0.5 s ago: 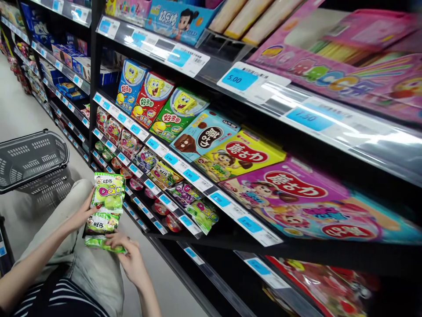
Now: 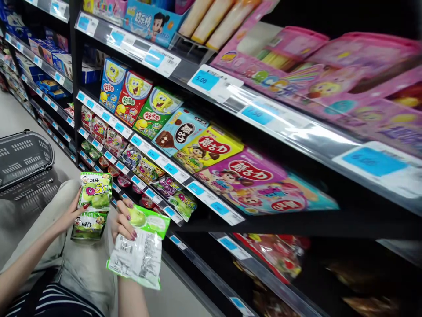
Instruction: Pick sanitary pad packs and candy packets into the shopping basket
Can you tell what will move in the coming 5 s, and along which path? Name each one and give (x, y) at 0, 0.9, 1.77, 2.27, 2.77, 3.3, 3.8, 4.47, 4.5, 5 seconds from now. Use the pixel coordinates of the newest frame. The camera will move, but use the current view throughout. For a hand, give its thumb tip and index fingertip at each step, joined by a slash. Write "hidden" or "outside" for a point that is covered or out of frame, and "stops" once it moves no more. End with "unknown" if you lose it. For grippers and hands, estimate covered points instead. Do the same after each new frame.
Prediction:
green QQ candy packet: (138, 247) (142, 257) (148, 234) (161, 224) (173, 214) (185, 204) stops
green QQ candy packet: (89, 226) (89, 226) (89, 226) (89, 226) (89, 226) (89, 227) (136, 252) (145, 237) (145, 237) (146, 232)
right hand: (131, 207)/(131, 211) (139, 205)/(137, 210) (163, 206)/(160, 210) unknown

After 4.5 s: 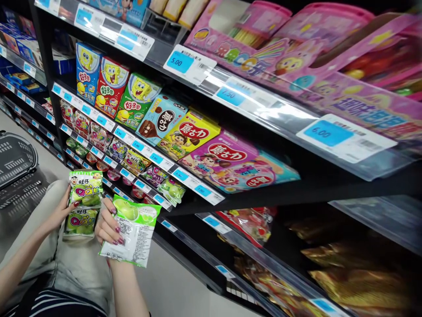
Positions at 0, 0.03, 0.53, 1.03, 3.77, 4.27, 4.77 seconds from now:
green QQ candy packet: (131, 231) (131, 231) (131, 227) (103, 226) (168, 189) stops
right hand: (117, 203)/(112, 213) (117, 203)/(113, 213) (117, 197)/(115, 208) (115, 191)/(107, 199) (173, 180)/(178, 178) (173, 179)/(177, 178) (116, 195)/(116, 193)

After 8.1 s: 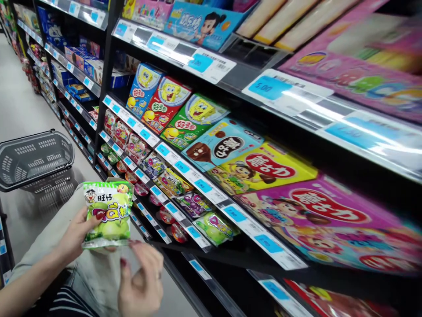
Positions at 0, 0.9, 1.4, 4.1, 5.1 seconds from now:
green QQ candy packet: (127, 213) (212, 222) (215, 222) (221, 226) (221, 226)
green QQ candy packet: hidden (105, 229) (105, 229) (135, 226) (129, 223)
green candy display box: hidden (110, 215) (110, 212) (115, 193) (115, 193)
right hand: (117, 252)/(127, 238) (225, 222)/(232, 224) (202, 226)/(224, 228) (131, 214)/(113, 228) (132, 231)/(134, 221)

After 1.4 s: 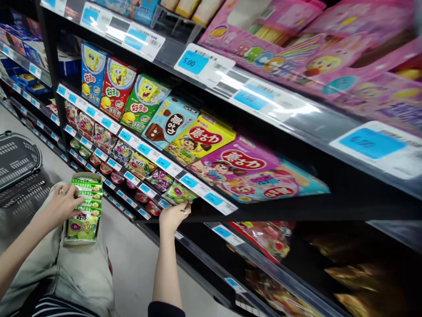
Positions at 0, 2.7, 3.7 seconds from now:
green QQ candy packet: (179, 193) (170, 197) (170, 197)
green QQ candy packet: (82, 227) (105, 217) (100, 215)
green candy display box: (84, 210) (77, 190) (77, 190)
left hand: (78, 208)/(78, 203) (99, 204)/(86, 220) (90, 224)/(97, 215)
right hand: (170, 199)/(186, 196) (95, 207)/(79, 225) (98, 223)/(102, 212)

